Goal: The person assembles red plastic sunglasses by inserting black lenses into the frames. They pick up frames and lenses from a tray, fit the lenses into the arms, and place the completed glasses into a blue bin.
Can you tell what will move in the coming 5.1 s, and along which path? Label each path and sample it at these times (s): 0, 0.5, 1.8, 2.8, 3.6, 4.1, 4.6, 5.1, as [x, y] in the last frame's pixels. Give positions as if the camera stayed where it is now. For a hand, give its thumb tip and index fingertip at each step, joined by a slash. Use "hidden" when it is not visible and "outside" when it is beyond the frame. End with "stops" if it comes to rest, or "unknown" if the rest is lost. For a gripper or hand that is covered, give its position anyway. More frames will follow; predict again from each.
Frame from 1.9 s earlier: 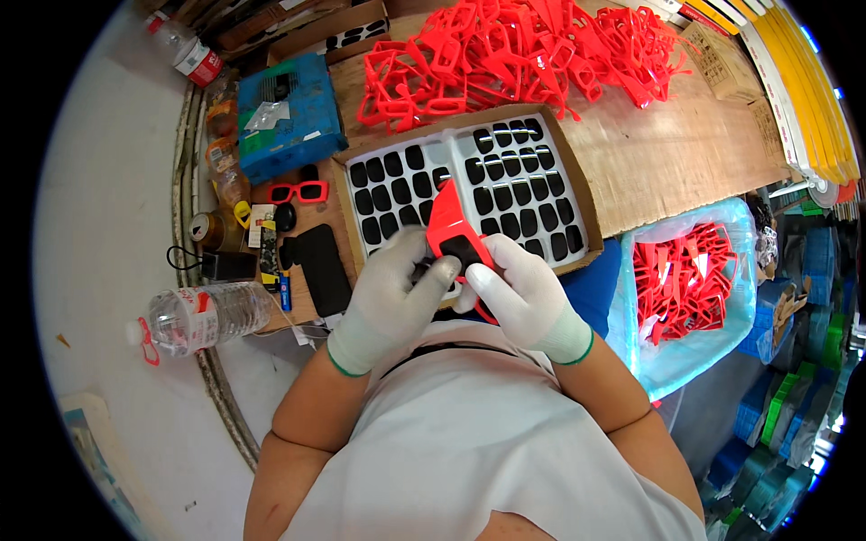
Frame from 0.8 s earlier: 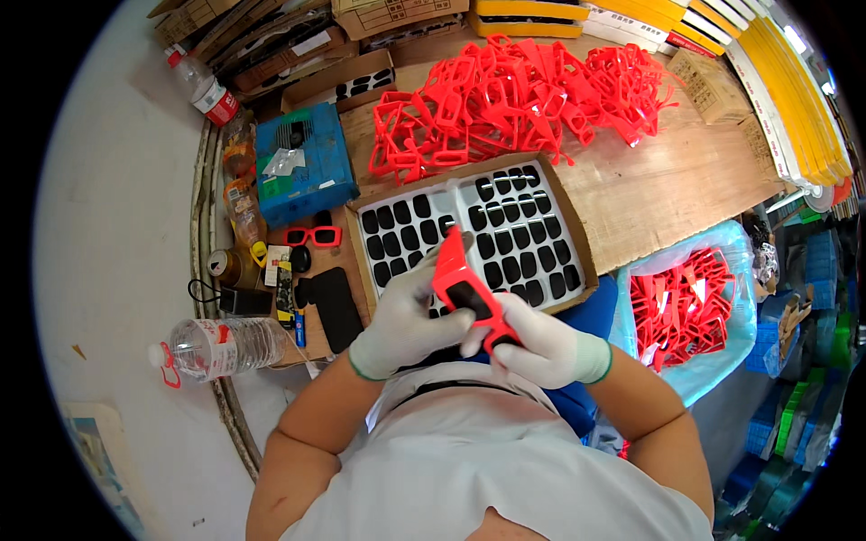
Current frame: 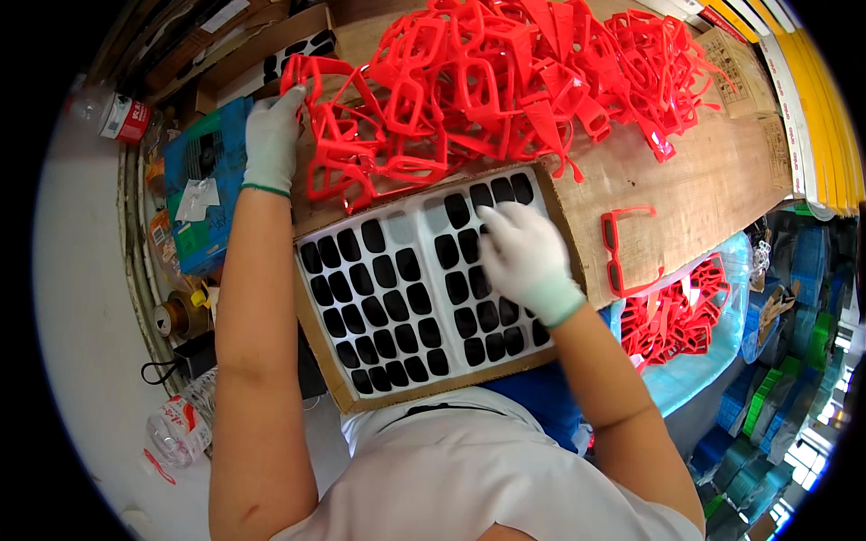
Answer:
red sunglasses frame: [311, 78] [322, 210] [454, 421] [401, 416] [430, 406] [430, 422] [409, 417] [419, 413]
black lens: [482, 197] hidden [452, 430] [397, 433] [418, 431] [427, 434] [410, 416] [420, 420]
left hand: [295, 91]/[297, 97] [320, 272]/[323, 221] [431, 449]/[446, 426] [389, 453]/[392, 432] [391, 429]/[396, 401] [409, 453]/[413, 434] [402, 445]/[409, 427] [411, 443]/[410, 434]
right hand: [498, 236]/[498, 212] [456, 215]/[472, 195] [472, 437]/[449, 424] [422, 446]/[410, 432] [461, 455]/[451, 447] [447, 446]/[434, 438] [427, 435]/[413, 421] [432, 439]/[418, 428]

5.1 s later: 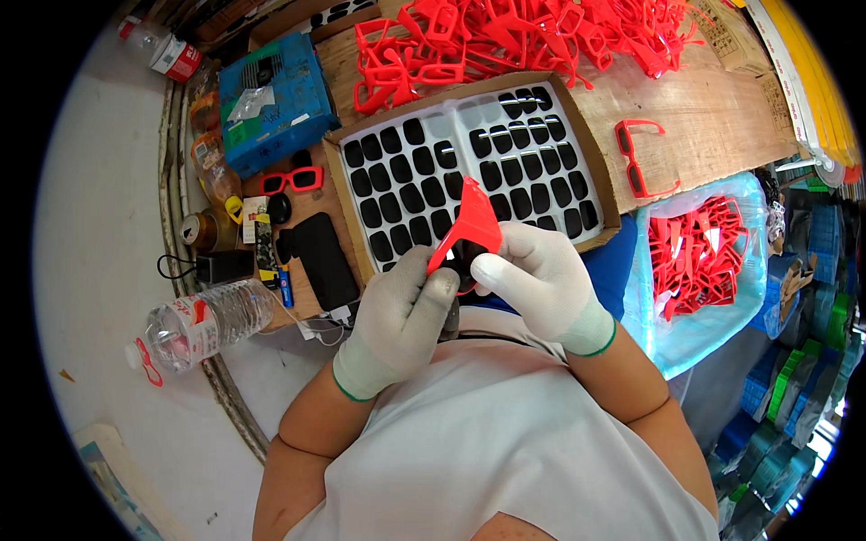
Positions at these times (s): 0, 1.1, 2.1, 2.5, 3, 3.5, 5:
red sunglasses frame: [464, 239] [465, 266] [460, 271] [451, 262] [464, 267] [457, 251] [471, 256]
black lens: [463, 261] [464, 276] [463, 281] [452, 279] [461, 297] [458, 272] [468, 223]
left hand: [454, 277]/[451, 285] [454, 292]/[460, 274] [446, 312]/[448, 295] [442, 306]/[434, 287] [451, 310]/[446, 285] [447, 292]/[446, 260] [454, 224]/[467, 196]
right hand: [479, 262]/[462, 264] [485, 274]/[465, 279] [484, 286]/[467, 286] [468, 277]/[448, 275] [474, 298]/[461, 286] [467, 281]/[460, 277] [482, 245]/[482, 192]

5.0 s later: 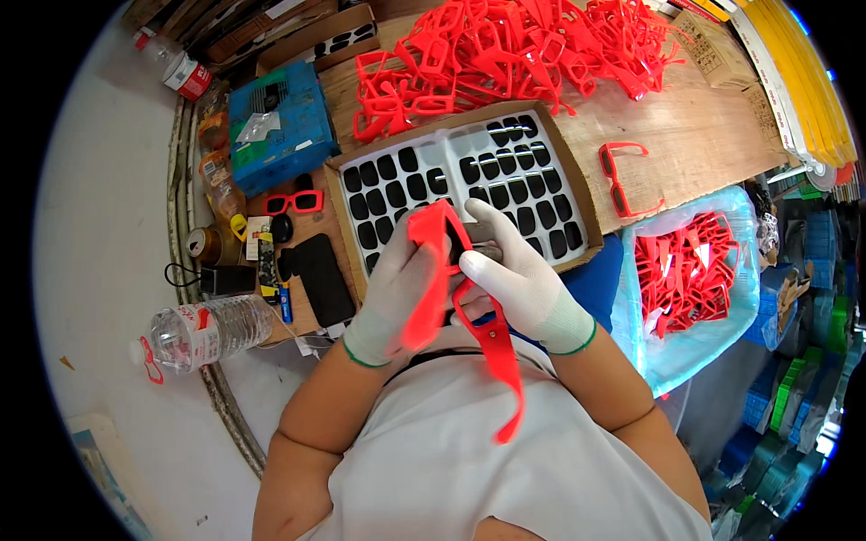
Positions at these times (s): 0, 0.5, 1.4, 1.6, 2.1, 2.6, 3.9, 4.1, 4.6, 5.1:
red sunglasses frame: [457, 270] [458, 288] [457, 209] [533, 187] [520, 177] [540, 246] [471, 275] stops
black lens: [455, 241] [443, 263] [451, 205] [531, 218] [528, 206] hidden hidden hidden [485, 324] [487, 329]
black lens: [407, 160] [407, 160] [407, 160] [407, 160] [402, 162] [476, 285] [476, 293] [473, 298] [464, 280] [466, 277]
left hand: [441, 241]/[454, 216] [419, 268]/[426, 247] [436, 243]/[438, 218] [445, 224]/[461, 207] [412, 165]/[392, 152] [466, 277]/[463, 264] [465, 296]/[474, 277] [460, 298]/[472, 281] [460, 272]/[464, 267] [457, 274]/[462, 272]
right hand: [467, 259]/[469, 213] [473, 278]/[453, 266] [494, 243]/[482, 204] [529, 226]/[510, 185] [538, 210]/[503, 183] [555, 291]/[533, 246] [494, 309]/[474, 307] [491, 310]/[469, 309] [484, 294]/[472, 294] [481, 298]/[465, 301]

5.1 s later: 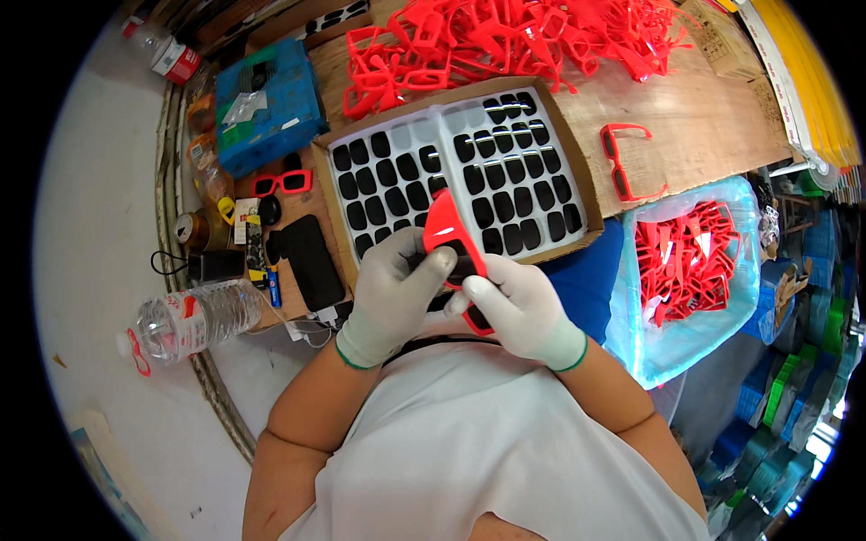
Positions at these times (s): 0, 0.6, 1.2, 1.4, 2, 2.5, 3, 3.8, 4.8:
red sunglasses frame: [457, 257] [398, 251] [393, 246] [410, 242] [452, 273] [455, 278] [462, 246] [439, 254] [427, 254]
black lens: [478, 316] hidden hidden hidden [491, 329] [453, 288] [463, 265] [398, 237] [458, 298]
black lens: [456, 261] [416, 281] [416, 274] [424, 261] [451, 264] [456, 224] [461, 188] [465, 260] [405, 234]
left hand: [446, 258]/[451, 255] [397, 273]/[401, 250] [389, 266]/[395, 245] [410, 254]/[420, 246] [427, 262]/[438, 256] [440, 260]/[465, 267] [452, 264]/[458, 262] [387, 257]/[383, 228] [402, 255]/[408, 212]
right hand: [471, 284]/[455, 286] [449, 305]/[452, 322] [432, 298]/[442, 310] [434, 278]/[452, 284] [472, 300]/[452, 293] [497, 278]/[478, 261] [475, 266]/[487, 271] [507, 262]/[432, 267] [465, 313]/[432, 272]

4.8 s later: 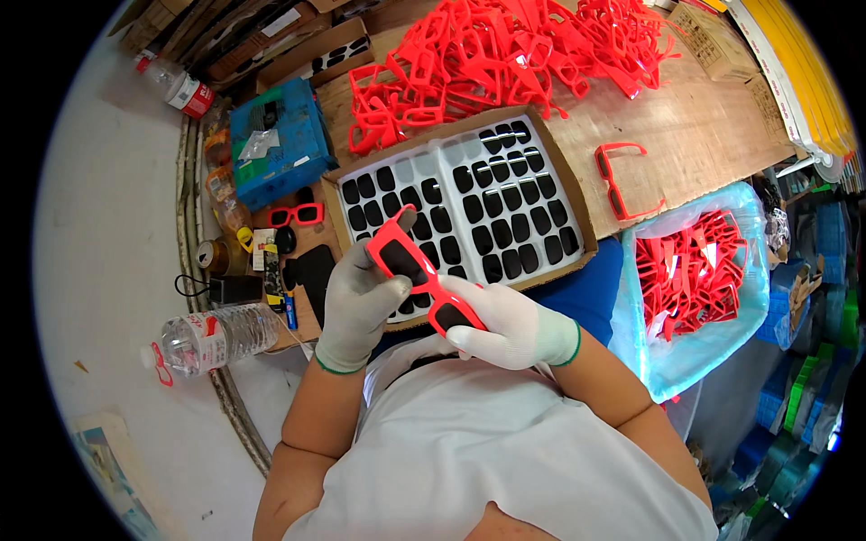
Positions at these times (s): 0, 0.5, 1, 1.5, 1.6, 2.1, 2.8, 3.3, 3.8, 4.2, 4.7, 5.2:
red sunglasses frame: [426, 280] [585, 204] [587, 164] [589, 178] stops
black lens: [403, 262] [581, 210] hidden hidden hidden hidden hidden hidden hidden hidden hidden hidden
left hand: [402, 281]/[407, 242] [423, 278]/[428, 258] [434, 276]/[441, 268] [377, 298]/[359, 248] [271, 416]/[164, 339] [198, 423]/[124, 384] [144, 405]/[92, 372] [138, 427]/[88, 393] [129, 420]/[80, 383] [122, 433]/[74, 394] [180, 430]/[114, 360] [218, 401]/[162, 326]
right hand: [459, 333]/[430, 296] [599, 258]/[591, 205] [583, 177]/[599, 177] [785, 224]/[793, 171] [805, 320]/[842, 268] [604, 355]/[611, 327] [566, 286]/[563, 245] [570, 289]/[566, 248] [579, 289]/[575, 246] [574, 313]/[567, 272] [630, 443]/[617, 431] [659, 400]/[654, 376]

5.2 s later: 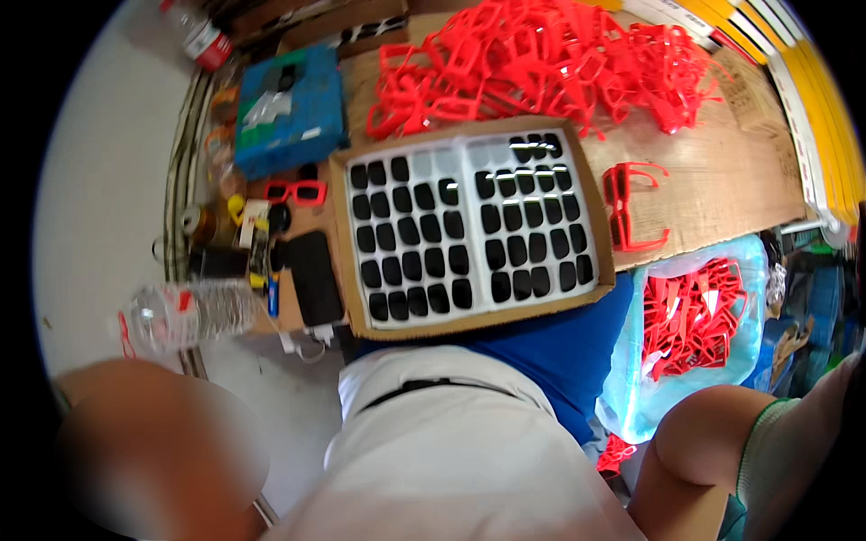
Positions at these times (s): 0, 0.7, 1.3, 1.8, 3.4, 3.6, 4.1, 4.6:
red sunglasses frame: hidden hidden hidden hidden [357, 79] [353, 136] [455, 251] [464, 284]
black lens: [520, 147] [520, 147] [520, 147] [520, 147] hidden hidden [519, 276] [469, 307]
left hand: [204, 436]/[131, 351] [245, 452]/[194, 369] [272, 432]/[245, 349] [251, 415]/[233, 312] [362, 63]/[368, 64] [357, 128]/[368, 115] [451, 282]/[450, 264] [460, 321]/[466, 311]
right hand: [689, 454]/[696, 433] [694, 480]/[694, 466] [714, 478]/[714, 461] [718, 458]/[713, 436] [534, 162]/[536, 155] [537, 164]/[535, 158] [522, 294]/[530, 266] [495, 312]/[493, 285]

